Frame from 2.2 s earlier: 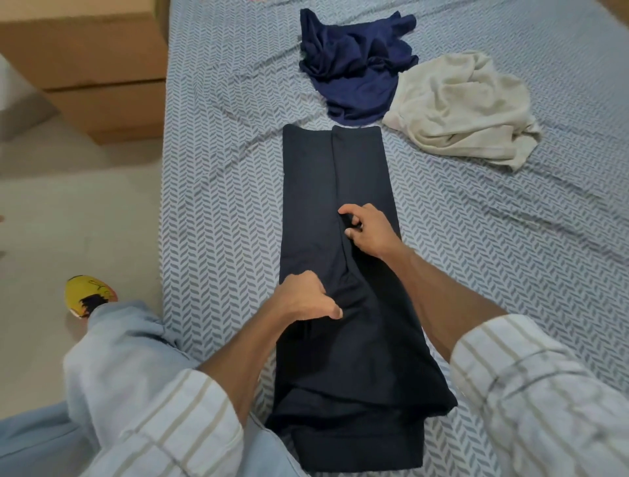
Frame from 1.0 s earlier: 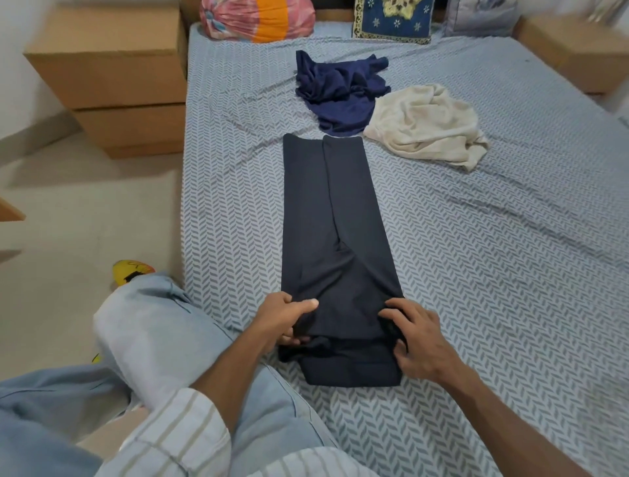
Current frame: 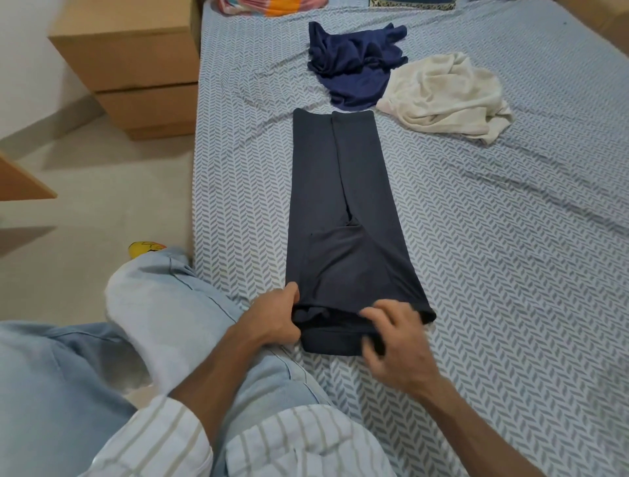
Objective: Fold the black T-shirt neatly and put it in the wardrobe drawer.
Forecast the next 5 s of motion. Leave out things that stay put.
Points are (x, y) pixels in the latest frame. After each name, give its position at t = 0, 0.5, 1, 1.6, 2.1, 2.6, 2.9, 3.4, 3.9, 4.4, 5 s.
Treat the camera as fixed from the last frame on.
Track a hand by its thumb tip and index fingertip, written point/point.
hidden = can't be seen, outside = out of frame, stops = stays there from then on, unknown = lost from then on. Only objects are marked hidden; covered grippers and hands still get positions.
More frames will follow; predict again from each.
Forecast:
black polo T-shirt: (349, 234) (349, 237) (346, 233) (346, 232) (347, 231) (345, 206) (346, 205) (340, 177) (345, 217) (346, 224) (347, 224)
left hand: (290, 329)/(295, 304) (280, 323)/(291, 319) (281, 328)/(285, 322) (285, 303)/(287, 304) (289, 178)/(288, 191) (308, 116)/(302, 126) (302, 112)/(298, 118) (302, 107)/(296, 101) (293, 192)/(305, 185) (299, 192)/(290, 184) (304, 150)/(297, 154)
right hand: (368, 340)/(364, 311) (361, 366)/(342, 347) (340, 323)/(338, 317) (353, 284)/(354, 287) (366, 157)/(380, 164) (364, 120)/(369, 121) (374, 115)/(376, 118) (381, 111)/(384, 111) (388, 205)/(387, 194) (390, 190)/(394, 190) (379, 154)/(386, 160)

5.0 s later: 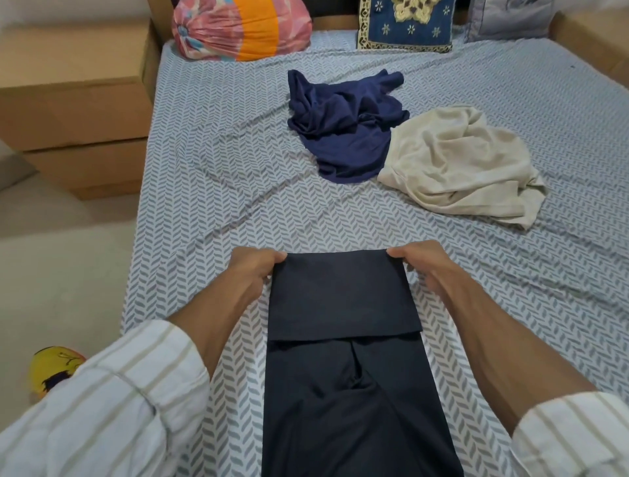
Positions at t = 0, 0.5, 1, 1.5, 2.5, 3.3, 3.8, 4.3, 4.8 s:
black polo T-shirt: (351, 362) (351, 363) (357, 429) outside outside outside outside (317, 471) outside
left hand: (285, 255)/(276, 258) (285, 265)/(278, 262) (282, 287)/(281, 275) outside (277, 389)/(276, 392) outside outside/(287, 463) outside outside
right hand: (387, 251)/(396, 256) (383, 261)/(388, 257) (426, 280)/(428, 263) outside (420, 374)/(428, 386) outside outside/(403, 450) outside/(372, 460) (414, 471)/(393, 453)

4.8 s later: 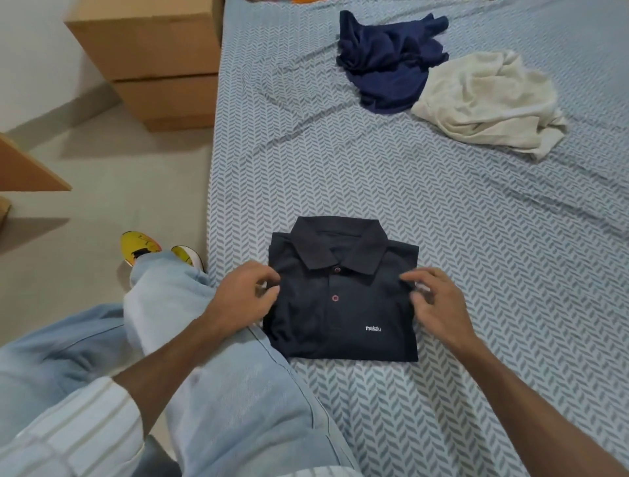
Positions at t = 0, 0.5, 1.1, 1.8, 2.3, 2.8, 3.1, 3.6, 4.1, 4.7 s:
left hand: (277, 289)/(277, 285) (286, 343)/(265, 344) (277, 323)/(262, 332) (305, 232)/(315, 230) (356, 255)/(337, 264) (294, 248)/(290, 226) (289, 269)/(267, 278) (288, 280)/(284, 276) (304, 272)/(299, 268) (295, 286)/(298, 254)
right hand: (412, 298)/(398, 282) (409, 327)/(414, 336) (403, 328)/(426, 312) (317, 259)/(324, 254) (369, 240)/(357, 241) (397, 238)/(418, 224) (389, 267)/(401, 279) (382, 268)/(389, 262) (378, 273)/(378, 265) (386, 280)/(377, 267)

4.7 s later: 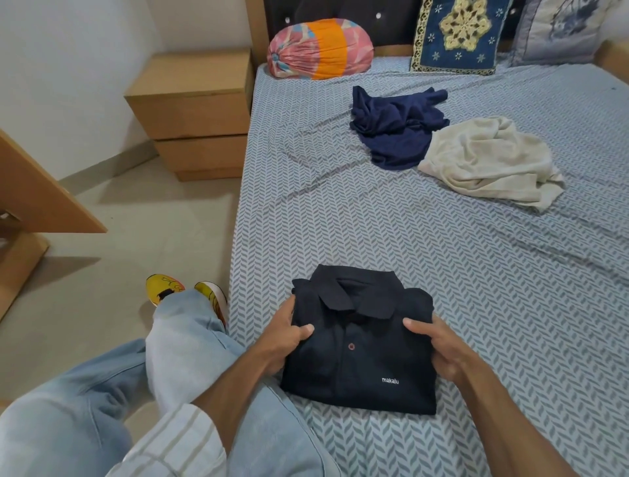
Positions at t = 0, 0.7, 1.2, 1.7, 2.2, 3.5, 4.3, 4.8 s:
black polo T-shirt: (359, 342) (275, 266) (102, 253) (56, 210) outside outside outside outside
left hand: (313, 328)/(316, 296) (191, 260)/(196, 214) outside outside outside outside outside outside
right hand: (400, 324)/(391, 311) (346, 204)/(314, 216) (162, 163)/(149, 184) (89, 172)/(93, 166) outside outside outside outside

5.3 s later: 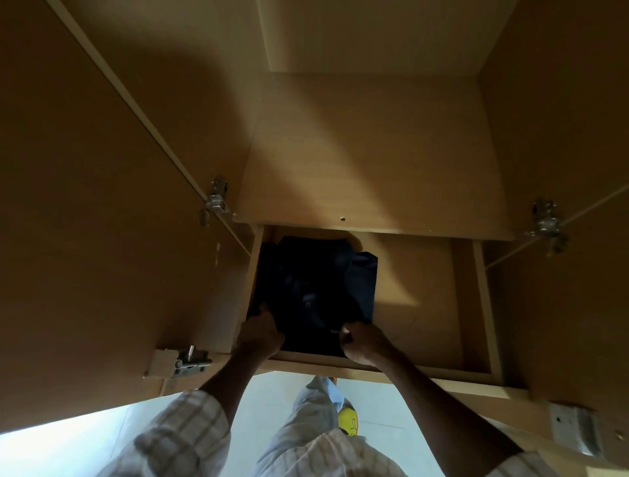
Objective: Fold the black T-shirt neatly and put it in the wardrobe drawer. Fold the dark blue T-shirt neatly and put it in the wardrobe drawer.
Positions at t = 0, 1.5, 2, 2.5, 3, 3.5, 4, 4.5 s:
left hand: (276, 329)/(266, 306) outside outside outside outside outside outside outside
right hand: (345, 342)/(340, 340) outside outside outside outside outside outside outside

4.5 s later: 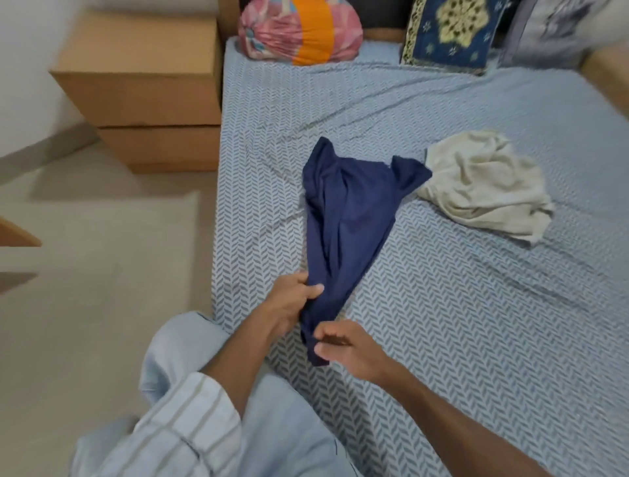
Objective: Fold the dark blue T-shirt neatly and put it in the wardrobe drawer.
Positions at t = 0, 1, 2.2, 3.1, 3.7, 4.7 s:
dark blue T-shirt: (352, 221) (348, 295) (339, 202) (306, 287) (305, 303) (305, 229)
left hand: (323, 290)/(328, 285) (295, 235)/(294, 259) (332, 182)/(349, 153) (205, 261)/(230, 260) (262, 259)/(252, 255) (261, 144)/(268, 157)
right hand: (316, 345)/(319, 351) (370, 286)/(399, 264) (535, 143)/(535, 155) (444, 311)/(450, 322) (353, 270)/(358, 264) (445, 95)/(443, 115)

